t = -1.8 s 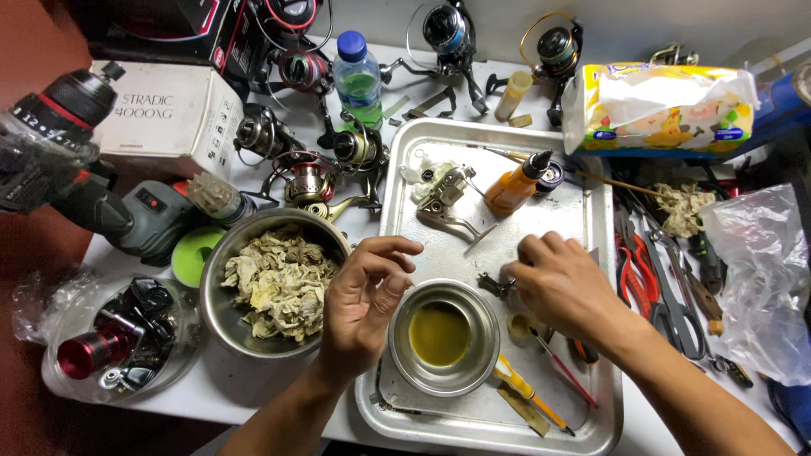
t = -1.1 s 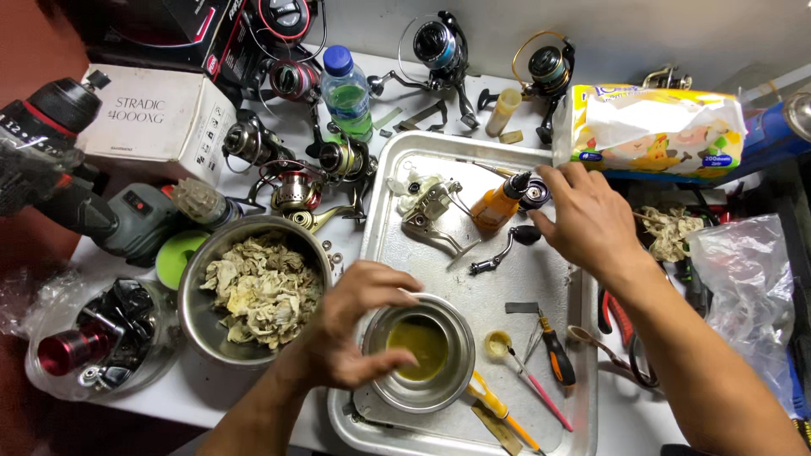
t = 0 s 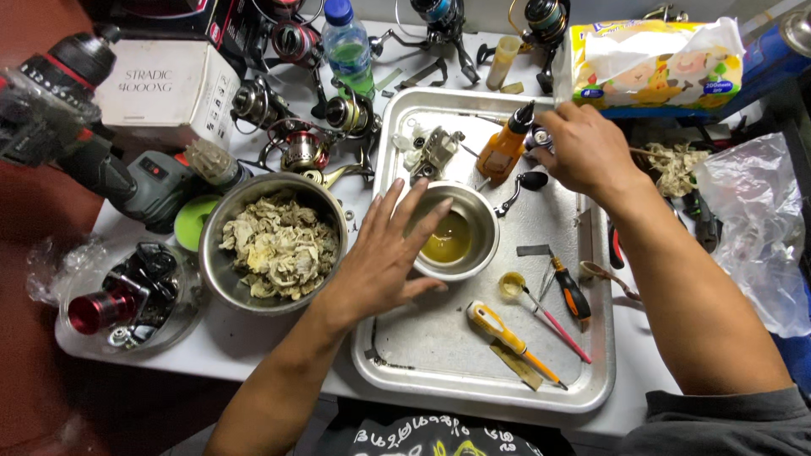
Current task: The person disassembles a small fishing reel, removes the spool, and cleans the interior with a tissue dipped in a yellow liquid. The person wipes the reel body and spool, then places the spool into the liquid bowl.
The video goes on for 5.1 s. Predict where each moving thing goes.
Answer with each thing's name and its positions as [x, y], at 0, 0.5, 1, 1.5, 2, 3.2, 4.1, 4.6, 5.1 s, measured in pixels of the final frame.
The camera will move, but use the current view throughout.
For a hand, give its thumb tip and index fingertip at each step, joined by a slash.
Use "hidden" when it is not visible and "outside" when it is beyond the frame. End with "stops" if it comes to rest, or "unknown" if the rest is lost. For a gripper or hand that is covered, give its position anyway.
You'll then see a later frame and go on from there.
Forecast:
small steel bowl of yellow liquid: [450, 232] [450, 217] stops
dark purple reel spool: [541, 138] [559, 221] [478, 300] [460, 264] [462, 287] [455, 291] [457, 289] [458, 290] [413, 249]
metal tweezers: [546, 284] [546, 284] [546, 284] [546, 284] hidden [516, 278] [504, 265] [528, 278] [453, 300]
left hand: [438, 288]/[449, 200] [438, 277]/[445, 196] [473, 329]/[477, 271] [453, 280]/[476, 236] [458, 321]/[468, 259] [476, 325]/[459, 265] [475, 316]/[469, 263] [478, 321]/[465, 263] [433, 275]/[413, 222]
right hand: [538, 155]/[541, 124] [552, 244]/[565, 192] [471, 327]/[480, 282] [611, 263]/[583, 259] [554, 297]/[545, 288] [515, 295]/[525, 279] [515, 270]/[523, 261] [539, 292]/[553, 277] [451, 310]/[444, 299]

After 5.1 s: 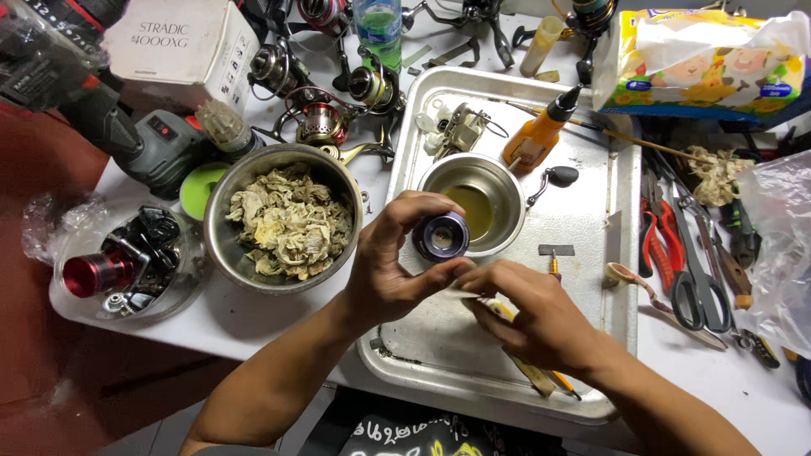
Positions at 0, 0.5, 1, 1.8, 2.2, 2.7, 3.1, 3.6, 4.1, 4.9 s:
dark purple reel spool: [441, 236] [431, 230] [424, 231] [422, 233] [423, 232] [428, 243] [428, 245] [433, 250] stops
metal tweezers: [471, 295] [515, 274] [490, 282] [453, 296] [494, 277] hidden hidden hidden hidden hidden
yellow screwdriver: [513, 319] [513, 319] [513, 319] [513, 319] [513, 319] [508, 327] [590, 325] [609, 317] [613, 314] [614, 312]
pink-handled brush: [577, 349] [577, 349] [577, 349] [577, 349] [577, 349] [577, 349] [577, 349] [577, 349] [577, 349] [585, 280]
left hand: [462, 266]/[444, 206] [453, 255]/[440, 202] [443, 254]/[433, 199] [444, 256]/[431, 204] [443, 252]/[433, 202] [449, 265]/[438, 213] [446, 267]/[438, 216] [453, 271]/[442, 220] [454, 271]/[444, 218] [455, 276]/[444, 225]
right hand: [470, 306]/[465, 293] [513, 288]/[515, 274] [484, 292]/[490, 281] [456, 312]/[458, 301] [501, 289]/[498, 282] [515, 327]/[523, 305] [578, 335]/[589, 319] [603, 363]/[610, 340] [613, 384]/[597, 344] [579, 302]/[586, 297]

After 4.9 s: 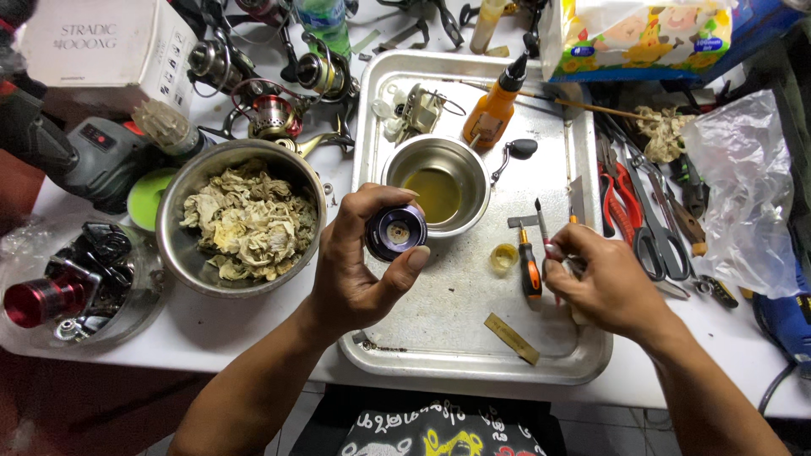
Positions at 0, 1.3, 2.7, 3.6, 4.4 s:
dark purple reel spool: [397, 232] [391, 233] [393, 232] [451, 270] [449, 258]
metal tweezers: hidden hidden [550, 201] [523, 260] [489, 236]
pink-handled brush: [546, 238] hidden [551, 185] [565, 179] [565, 179]
left hand: [420, 251]/[404, 201] [414, 256]/[400, 203] [417, 253]/[403, 201] [478, 301]/[472, 245] [474, 286]/[470, 233]
right hand: [549, 268]/[555, 263] [575, 167]/[587, 171] [568, 202]/[576, 180] [551, 252]/[530, 250] [508, 218]/[490, 227]

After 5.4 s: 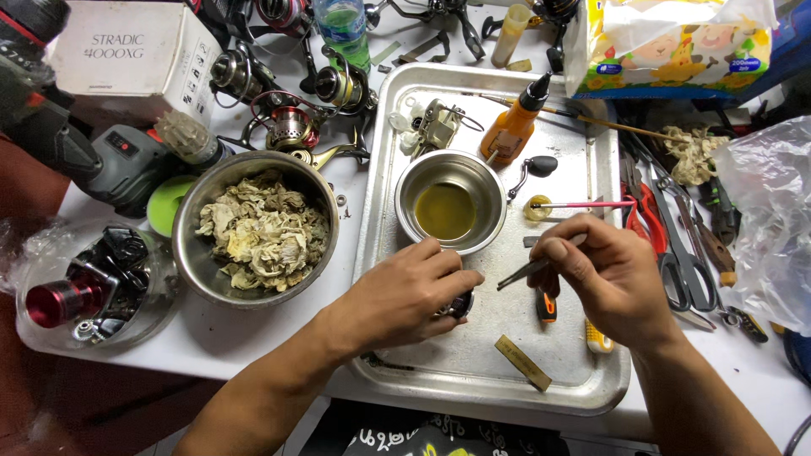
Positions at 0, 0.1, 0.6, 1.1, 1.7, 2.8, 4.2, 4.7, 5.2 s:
dark purple reel spool: [456, 304] [455, 303] [467, 288] [471, 292] [464, 285] [461, 293] [494, 305] [484, 286] [363, 212]
metal tweezers: [532, 267] [520, 281] [522, 309] [512, 287] [537, 288] hidden [523, 307] stops
left hand: [457, 324]/[476, 276] [450, 320]/[471, 280] [484, 334]/[488, 266] [490, 323]/[496, 275] [485, 310]/[487, 260] [484, 327]/[485, 272] [476, 274]/[506, 282] [473, 275]/[492, 274] [312, 194]/[389, 207]
right hand: [550, 247]/[539, 254] [536, 264]/[530, 269] [551, 320]/[526, 300] [541, 272]/[514, 277] [566, 246]/[539, 264] [513, 268]/[498, 279] [489, 334]/[505, 274] [491, 328]/[503, 244] [618, 277]/[611, 234]

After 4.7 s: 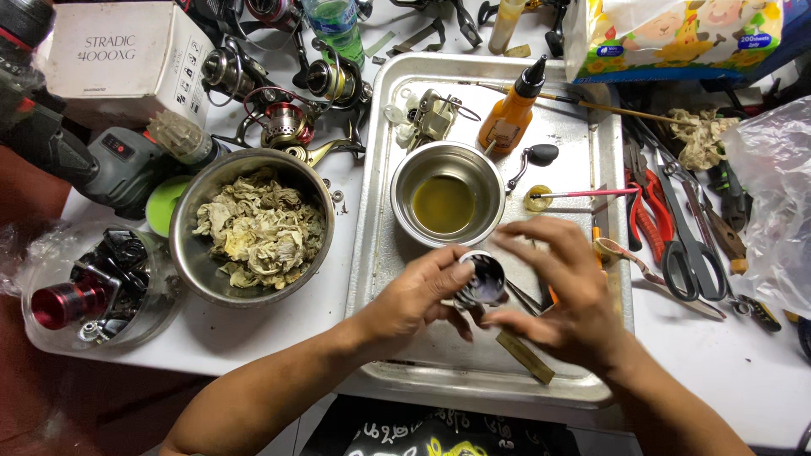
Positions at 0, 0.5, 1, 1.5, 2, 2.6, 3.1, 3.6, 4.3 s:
dark purple reel spool: [479, 280] [348, 209] [319, 193] [354, 198] [348, 188] [330, 212] [336, 135] [360, 141] [395, 150]
left hand: [466, 270]/[487, 268] [295, 193]/[375, 203] [272, 182]/[344, 174] [319, 190]/[374, 193] [323, 184]/[350, 159] [317, 168]/[334, 174] [373, 117]/[373, 129] [404, 127]/[401, 127] [437, 143]/[425, 120]
right hand: [486, 323]/[496, 237] [618, 267]/[610, 223] [652, 256]/[649, 226] [748, 167]/[755, 152] [474, 129]/[481, 119] [411, 120]/[417, 110] [412, 97]/[412, 95] [425, 95]/[418, 89] [436, 87]/[439, 78]

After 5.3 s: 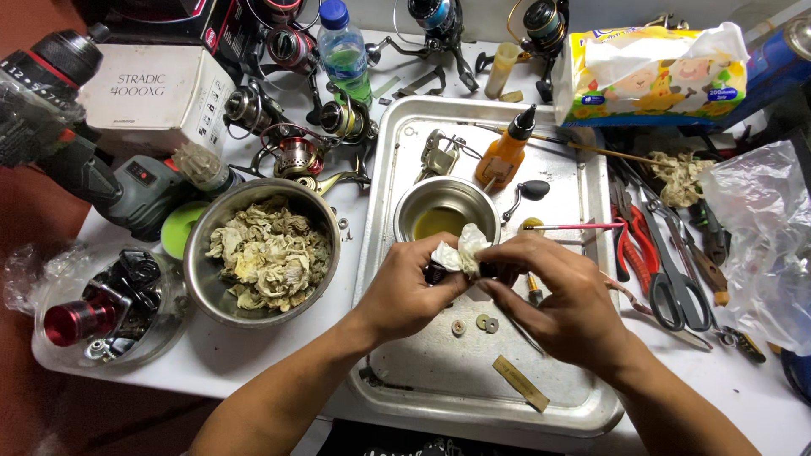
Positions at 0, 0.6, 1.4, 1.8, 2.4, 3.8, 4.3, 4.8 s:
dark purple reel spool: [435, 271] [435, 276] [432, 278] [436, 281] [437, 277] [428, 280] [429, 282] [415, 290]
crumpled white tissue: [461, 252] [461, 258] [465, 261] [469, 285] [465, 282] [462, 272] [466, 272] [447, 285]
left hand: [478, 281]/[478, 269] [484, 274]/[468, 275] [471, 272]/[478, 250] [474, 272]/[471, 276] [476, 293]/[472, 272] [472, 282]/[468, 273] [470, 276]/[461, 279] [431, 303]/[440, 283]
right hand: [489, 280]/[476, 255] [492, 287]/[481, 266] [502, 274]/[495, 248] [500, 292]/[491, 264] [496, 292]/[491, 269] [487, 285]/[487, 274] [487, 283]/[485, 268] [492, 275]/[481, 257]

